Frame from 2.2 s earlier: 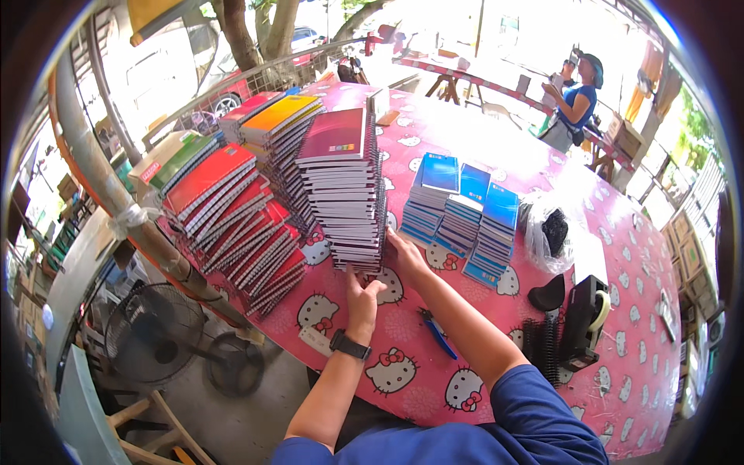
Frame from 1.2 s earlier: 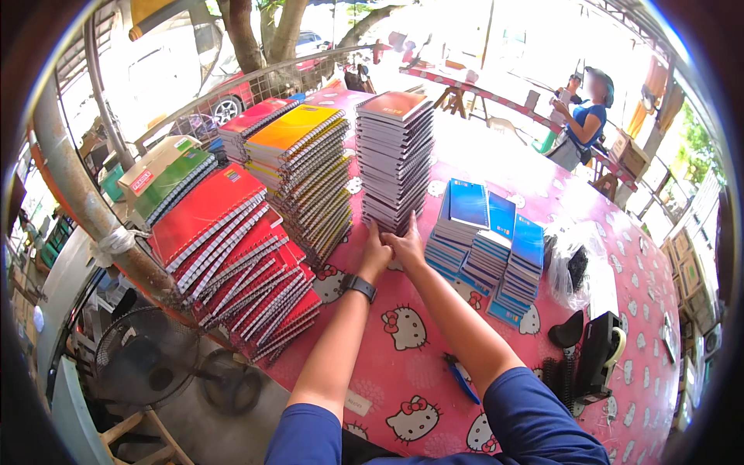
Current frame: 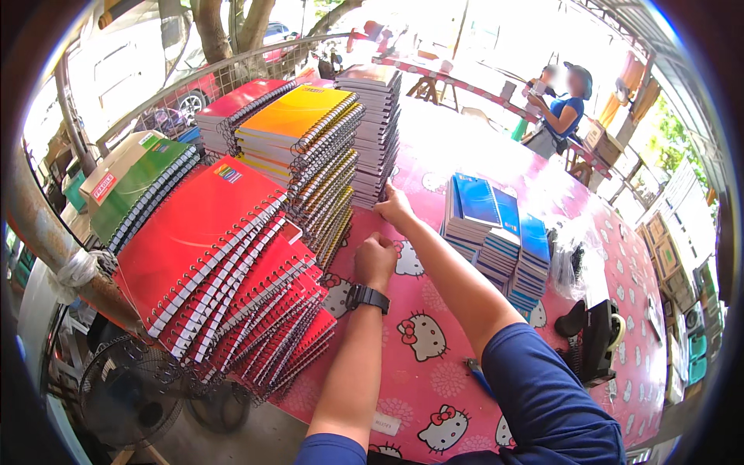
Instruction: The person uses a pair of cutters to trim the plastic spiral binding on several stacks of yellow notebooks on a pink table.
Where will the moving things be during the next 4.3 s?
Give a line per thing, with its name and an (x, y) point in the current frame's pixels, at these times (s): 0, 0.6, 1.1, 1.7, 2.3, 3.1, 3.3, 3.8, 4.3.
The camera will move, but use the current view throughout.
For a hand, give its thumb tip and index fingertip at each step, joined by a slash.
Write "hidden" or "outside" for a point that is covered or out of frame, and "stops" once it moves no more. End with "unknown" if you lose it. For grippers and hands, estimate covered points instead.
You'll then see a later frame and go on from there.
stack of maroon notebooks: (374, 130) (350, 105) (371, 105) (377, 109) stops
stack of yellow spiral notebooks: (306, 169) (306, 169) (306, 169) (306, 169) (306, 169) (304, 177) (323, 182) (385, 211) (419, 273)
left hand: (388, 244)/(387, 244) (384, 241)/(377, 244) (383, 238)/(381, 242) (301, 391)/(283, 380) (366, 297)/(316, 283) (331, 264)/(292, 256) (341, 266)/(304, 257) (387, 299)/(349, 286) (417, 351)/(369, 333)
right hand: (375, 210)/(386, 179) (346, 193)/(365, 166) (363, 199)/(382, 166) (392, 335)/(379, 323) (351, 242)/(350, 216) (337, 230)/(326, 217) (353, 235)/(341, 220) (387, 256)/(378, 240) (397, 293)/(390, 279)

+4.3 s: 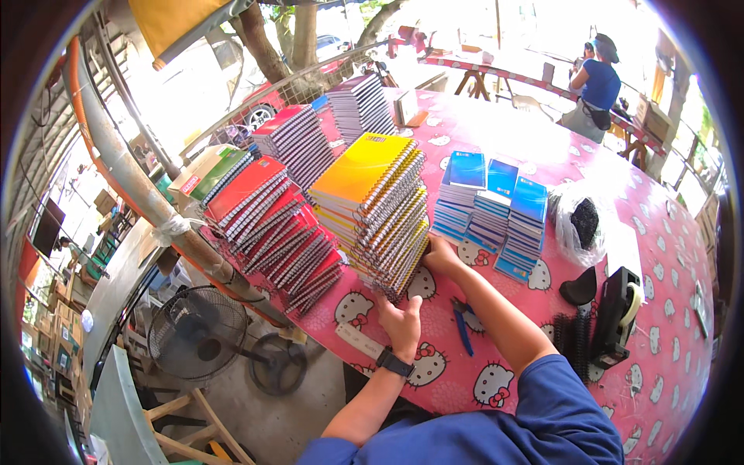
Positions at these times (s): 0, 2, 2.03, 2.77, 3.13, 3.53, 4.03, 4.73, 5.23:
left hand: (416, 297)/(380, 280) (279, 202)/(306, 190) (277, 199)/(307, 184) (287, 222)/(315, 204) (329, 221)/(318, 221) (328, 231)/(322, 225) (297, 225)/(328, 203) (277, 178)/(318, 164) (380, 311)/(368, 309)
right hand: (414, 255)/(409, 244) (422, 155)/(414, 167) (417, 151)/(411, 159) (436, 182)/(426, 181) (425, 191)/(416, 203) (424, 194)/(414, 211) (390, 208)/(422, 180) (377, 165)/(404, 139) (460, 347)/(486, 308)

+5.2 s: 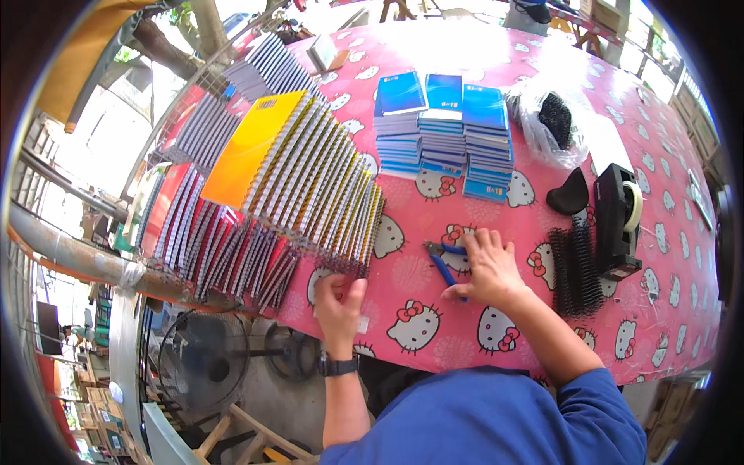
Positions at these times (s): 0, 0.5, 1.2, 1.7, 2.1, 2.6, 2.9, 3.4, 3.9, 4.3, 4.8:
blue-handled cutters: (446, 260) (457, 244) (353, 194) (289, 200) (302, 199) (298, 202) (301, 202) (317, 203) (309, 209) (320, 209) (323, 215)
left hand: (351, 279)/(339, 279) (371, 258)/(345, 263) (270, 217)/(218, 202) (247, 206)/(229, 194) (245, 217)/(230, 203) (251, 215)/(232, 204) (252, 216)/(231, 206) (255, 217)/(233, 209) (242, 227)/(253, 206) (252, 219)/(264, 215) (247, 219)/(263, 220)
right hand: (450, 292)/(468, 241) (460, 262)/(469, 247) (373, 220)/(372, 182) (316, 217)/(324, 177) (328, 214)/(328, 166) (320, 214)/(334, 180) (327, 222)/(336, 192) (335, 221)/(344, 190) (331, 224)/(339, 191) (340, 221)/(350, 194) (343, 230)/(344, 190)

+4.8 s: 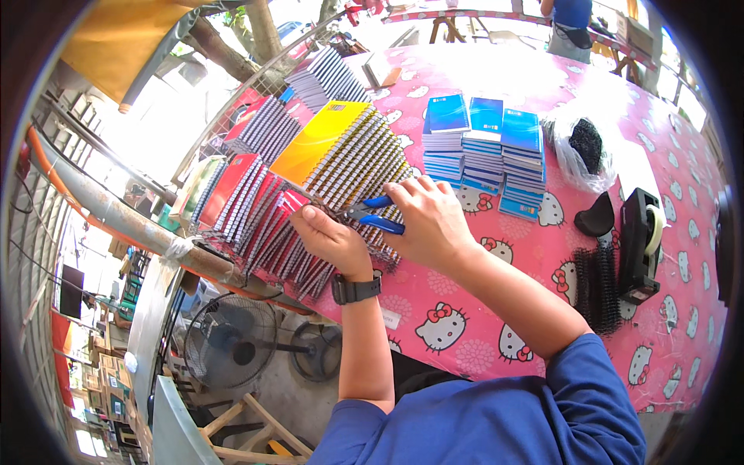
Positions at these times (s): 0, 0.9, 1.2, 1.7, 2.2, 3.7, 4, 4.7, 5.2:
blue-handled cutters: (373, 213) (382, 222) (386, 224) (396, 223) (386, 230) (397, 242) (404, 243) (396, 248) (404, 248)
bunch of black spiral clippings: (328, 216) (328, 218) (327, 218) (317, 227) (349, 243) (355, 241) (354, 240) (351, 241) (377, 259)
left hand: (306, 208)/(318, 212) (299, 211)/(314, 216) (296, 211)/(312, 219) (290, 223)/(312, 225) (349, 239)/(342, 228) (331, 236)/(343, 241) (328, 235)/(341, 241) (317, 236)/(338, 241) (351, 254)/(361, 244)
right hand: (388, 229)/(393, 194) (397, 238)/(402, 208) (397, 243)/(405, 220) (408, 241)/(417, 223) (399, 247)/(404, 216) (411, 260)/(415, 237) (417, 255)/(418, 230) (409, 264)/(412, 241) (419, 260)/(419, 234)

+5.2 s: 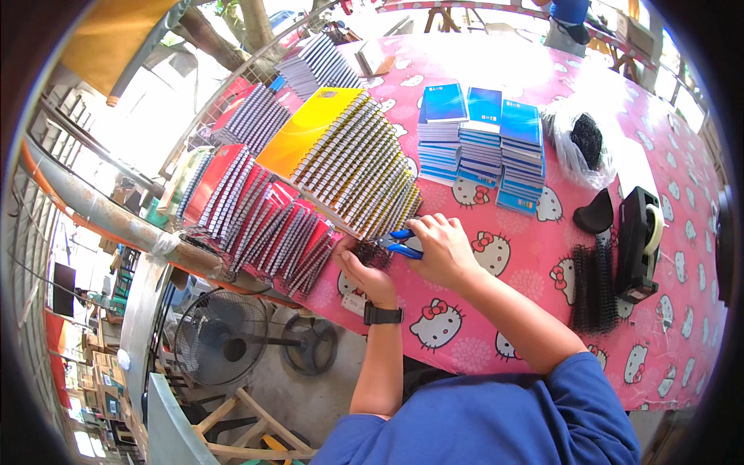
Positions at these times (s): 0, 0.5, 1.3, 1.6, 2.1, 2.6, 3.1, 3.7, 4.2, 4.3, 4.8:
blue-handled cutters: (399, 243) (403, 242) (402, 251) (410, 246) (410, 249) (442, 245) (479, 244) (479, 244) (451, 253) (448, 252) (416, 252)
bunch of black spiral clippings: (370, 253) (370, 251) (369, 250) (368, 250) (368, 252) (344, 263) (471, 270) hidden hidden hidden hidden
left hand: (342, 248)/(352, 237) (342, 240)/(353, 245) (340, 239)/(352, 240) (336, 239)/(346, 235) (332, 243)/(354, 244) (305, 261)/(331, 264) (484, 261)/(481, 255) (436, 267)/(433, 259) (391, 262)/(369, 252) (394, 259)/(376, 252) (391, 256)/(379, 259)
right hand: (413, 255)/(413, 227) (413, 251)/(421, 231) (414, 264)/(420, 244) (422, 256)/(428, 239) (421, 260)/(429, 245) (446, 260)/(454, 233) (478, 238)/(465, 249) (612, 116)/(616, 120) (462, 275)/(455, 226) (464, 278)/(456, 231) (429, 270)/(430, 246)

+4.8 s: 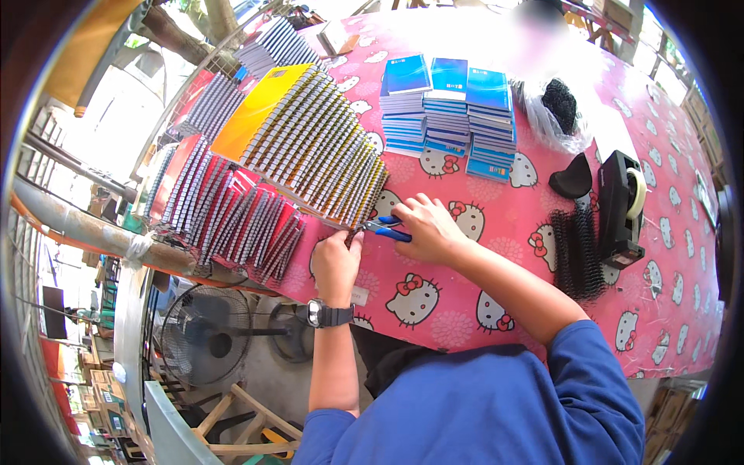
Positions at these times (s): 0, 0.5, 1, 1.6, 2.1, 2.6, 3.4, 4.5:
blue-handled cutters: (385, 227) (378, 229) (381, 229) (388, 229) (377, 238) (371, 244) (403, 242) (403, 242)
left hand: (361, 233)/(350, 237) (358, 237)/(349, 238) (358, 238)/(350, 235) (347, 240)/(345, 237) (358, 237)/(351, 237) (360, 232)/(353, 227) (378, 227)/(357, 226) (352, 227)/(341, 228)
right hand: (401, 245)/(401, 220) (397, 246)/(402, 226) (399, 248)/(403, 227) (408, 237)/(409, 219) (405, 243)/(411, 226) (397, 241)/(406, 210) (388, 193)/(381, 154) (394, 222)/(391, 183)

